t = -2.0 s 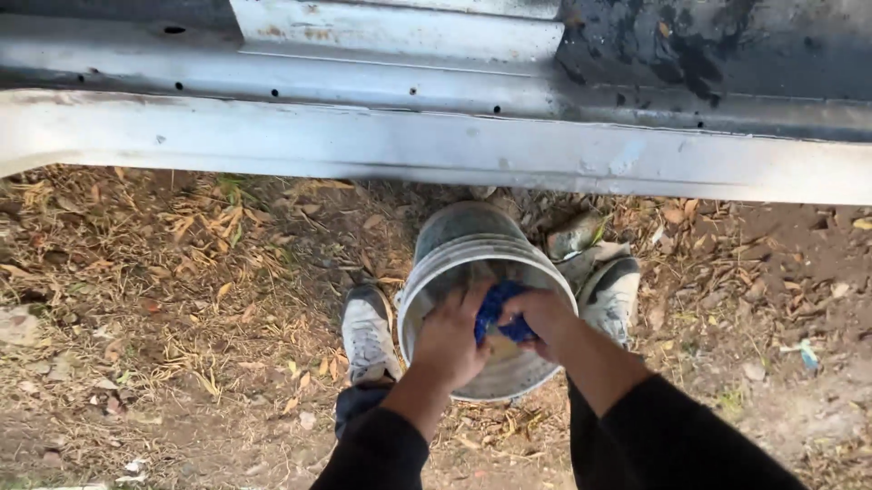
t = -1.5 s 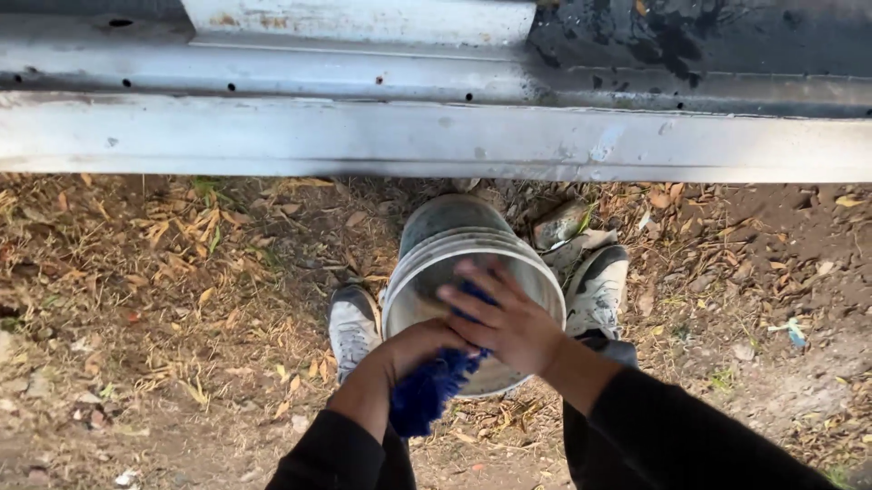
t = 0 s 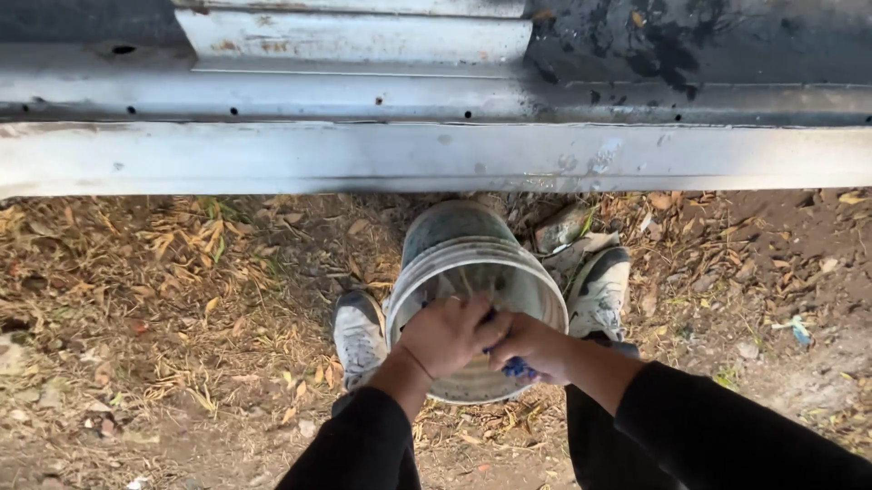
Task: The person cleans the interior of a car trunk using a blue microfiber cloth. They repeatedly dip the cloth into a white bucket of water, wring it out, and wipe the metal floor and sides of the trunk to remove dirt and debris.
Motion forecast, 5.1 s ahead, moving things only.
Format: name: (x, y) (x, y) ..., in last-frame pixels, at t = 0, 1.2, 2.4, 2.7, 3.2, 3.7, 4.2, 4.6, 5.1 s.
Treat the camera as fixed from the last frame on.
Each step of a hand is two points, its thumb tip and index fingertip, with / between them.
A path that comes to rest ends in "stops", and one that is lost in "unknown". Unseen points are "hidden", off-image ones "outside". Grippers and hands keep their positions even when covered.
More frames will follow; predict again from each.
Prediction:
blue microfiber cloth: (501, 354) (490, 348) (480, 361) (492, 346) (497, 341) (477, 325) (492, 324) (523, 291) (865, 82)
left hand: (488, 330)/(498, 303) (490, 358)/(487, 310) (500, 382)/(492, 339) (484, 341)/(489, 303) (492, 329)/(494, 314) (475, 328)/(461, 306) (477, 323)/(461, 300) (538, 373)/(508, 296) outside
right hand: (494, 366)/(484, 346) (479, 367)/(479, 347) (475, 346)/(481, 334) (475, 378)/(477, 358) (473, 367)/(482, 351) (484, 318)/(482, 325) (502, 319)/(503, 323) (602, 309)/(566, 262) (871, 79)/(871, 33)

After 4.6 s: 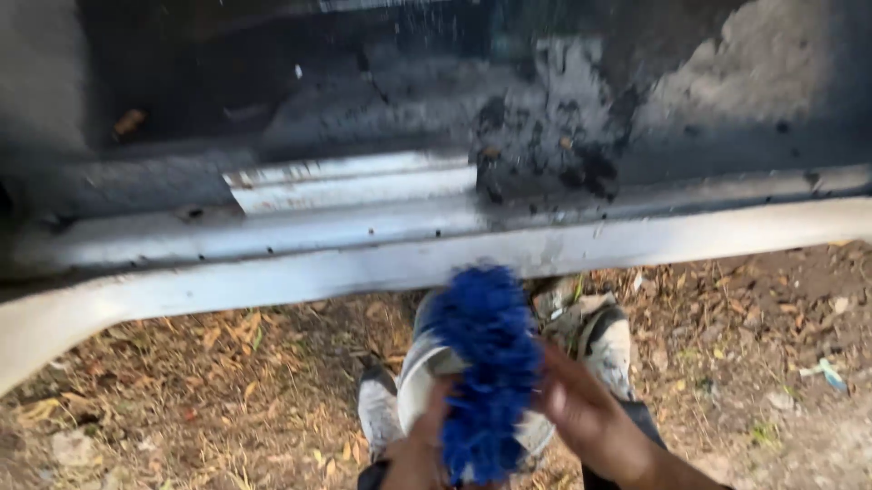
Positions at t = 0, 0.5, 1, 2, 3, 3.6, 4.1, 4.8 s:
blue microfiber cloth: (484, 370) (713, 194) outside outside outside outside outside outside
left hand: (496, 439)/(473, 375) (380, 107)/(330, 93) (390, 122)/(364, 104) (380, 122)/(359, 119) (373, 114)/(351, 115) (376, 111)/(353, 112) (373, 109)/(351, 113) (370, 117)/(349, 122)
right hand: (544, 381)/(521, 342) (712, 194)/(711, 159) outside outside outside outside outside outside

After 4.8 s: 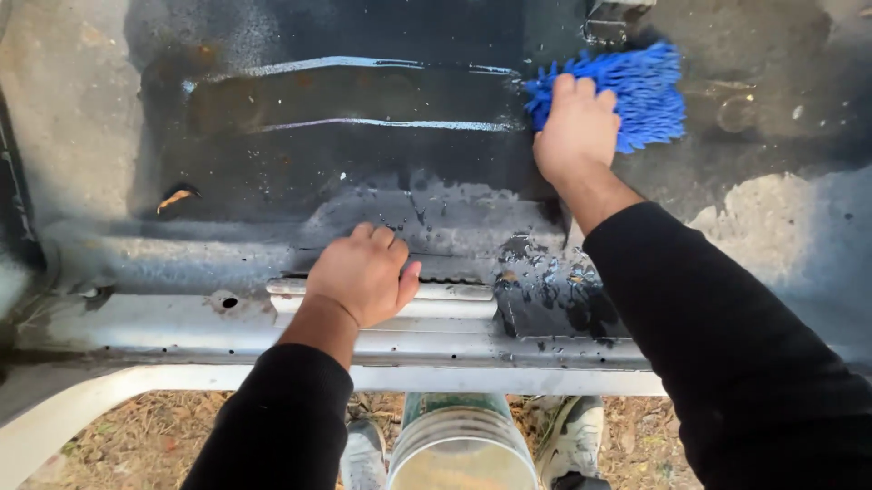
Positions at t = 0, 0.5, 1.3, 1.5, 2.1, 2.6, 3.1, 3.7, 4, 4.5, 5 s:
blue microfiber cloth: (608, 98) (551, 60) (489, 99) (542, 103) (724, 293) outside outside outside outside (475, 488) outside
left hand: (416, 270)/(394, 266) (417, 271)/(392, 269) (414, 271)/(390, 265) (413, 269)/(388, 265) (408, 288)/(384, 277) outside outside outside/(471, 475) outside outside/(457, 470) outside
right hand: (546, 135)/(573, 89) (584, 44)/(587, 12) (542, 133)/(508, 111) (588, 136)/(552, 101) (767, 360)/(747, 277) outside outside/(484, 477) outside/(463, 488) outside/(480, 471) outside outside

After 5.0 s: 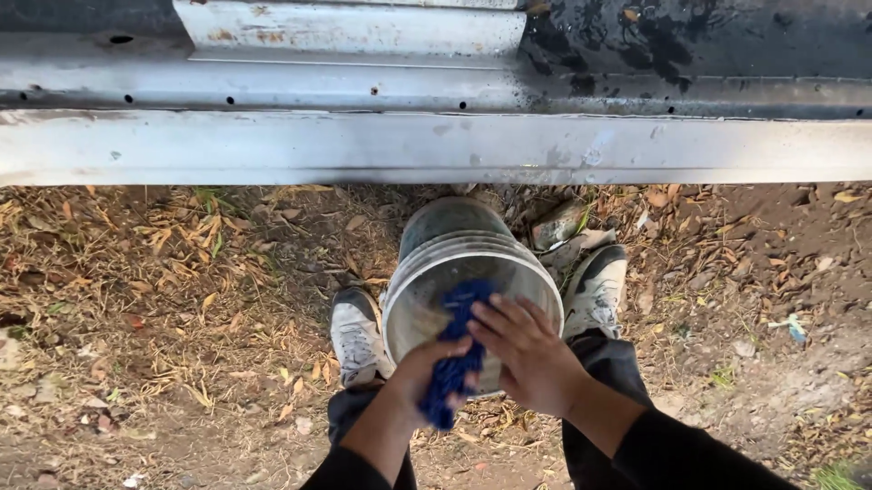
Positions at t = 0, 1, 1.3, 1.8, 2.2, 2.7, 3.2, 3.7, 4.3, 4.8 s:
blue microfiber cloth: (459, 350) (468, 337) (470, 408) (494, 337) (464, 349) (478, 337) (489, 336) (487, 321) (483, 323) (487, 332)
left hand: (461, 338)/(468, 334) (484, 342)/(463, 308) (499, 393)/(506, 386) (481, 343)/(505, 315) (477, 349)/(472, 336) (508, 356)/(483, 327) (481, 335)/(491, 299) (483, 329)/(486, 304) (489, 347)/(467, 301) (487, 347)/(469, 310)
right hand: (505, 361)/(492, 305) (514, 327)/(515, 293) (490, 366)/(464, 342) (493, 360)/(487, 338) (502, 351)/(505, 292) (477, 334)/(480, 320) (484, 356)/(476, 327) (483, 353)/(478, 330) (492, 299)/(479, 305) (503, 304)/(502, 311)

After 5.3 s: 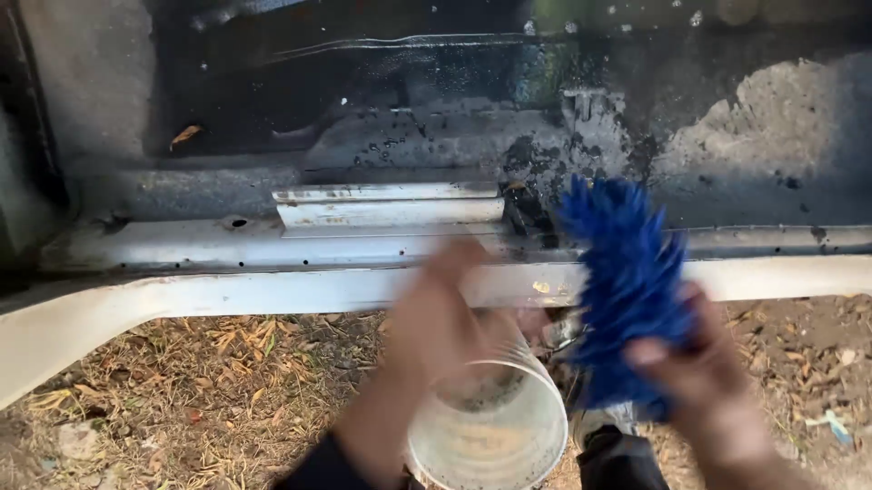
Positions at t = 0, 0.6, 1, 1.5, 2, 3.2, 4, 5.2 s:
blue microfiber cloth: (627, 297) (710, 62) outside outside outside outside outside outside
left hand: (530, 327)/(501, 266) (402, 145)/(372, 136) (393, 128)/(370, 129) (393, 128)/(384, 127) (380, 128)/(361, 138) (372, 140)/(346, 152) (372, 142)/(345, 155) (365, 130)/(343, 144)
right hand: (634, 340)/(644, 286) (717, 65)/(752, 46) outside (178, 69)/(116, 32) (371, 2)/outside outside outside outside

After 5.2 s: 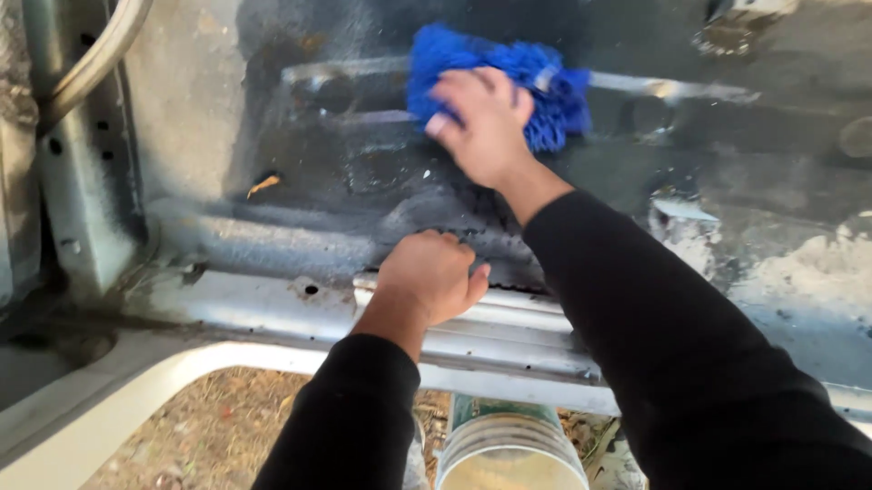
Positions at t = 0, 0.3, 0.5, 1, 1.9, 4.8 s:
blue microfiber cloth: (499, 90) (559, 120) (706, 143) (624, 166) (781, 249) (841, 250)
right hand: (446, 121)/(450, 84) (528, 178)/(513, 140) (649, 196)/(641, 156) (580, 169)/(599, 130) (756, 265)/(744, 231) (836, 313)/outside

